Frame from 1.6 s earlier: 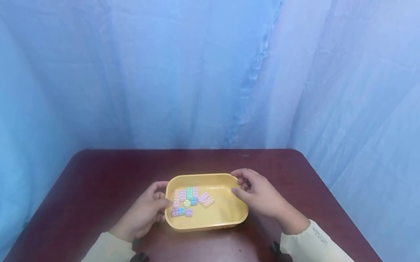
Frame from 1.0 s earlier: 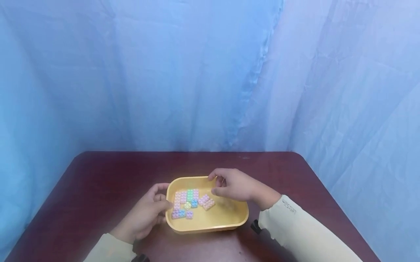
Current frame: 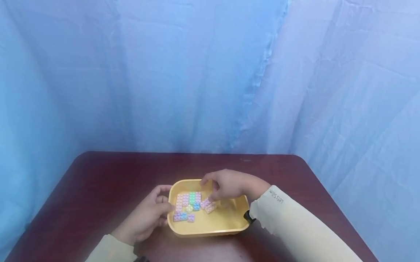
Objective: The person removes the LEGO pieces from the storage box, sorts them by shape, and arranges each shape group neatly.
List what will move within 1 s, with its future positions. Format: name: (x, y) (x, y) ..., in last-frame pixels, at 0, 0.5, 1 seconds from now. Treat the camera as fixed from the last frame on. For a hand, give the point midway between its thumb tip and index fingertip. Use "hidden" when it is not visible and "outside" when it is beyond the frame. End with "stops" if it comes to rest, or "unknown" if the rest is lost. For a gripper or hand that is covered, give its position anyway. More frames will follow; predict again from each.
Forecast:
right hand: (209, 192) (209, 197) (212, 201)

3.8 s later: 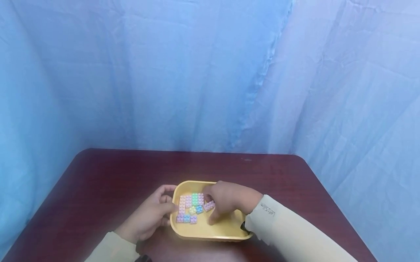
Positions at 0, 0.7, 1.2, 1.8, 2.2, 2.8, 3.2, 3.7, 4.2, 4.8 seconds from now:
long peach LEGO brick: hidden (218, 205) (220, 209) (198, 254) hidden hidden hidden hidden hidden outside
right hand: (214, 212) (221, 208) (221, 212) (204, 253) outside outside outside outside outside (193, 255)

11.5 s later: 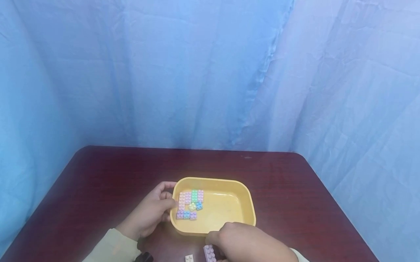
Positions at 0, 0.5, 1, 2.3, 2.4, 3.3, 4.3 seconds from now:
right hand: (218, 259) (218, 260) outside outside outside (201, 258) (223, 209)

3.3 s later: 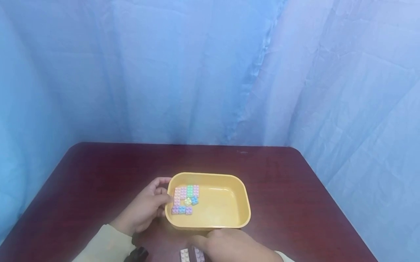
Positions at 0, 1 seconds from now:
right hand: (196, 252) (218, 204)

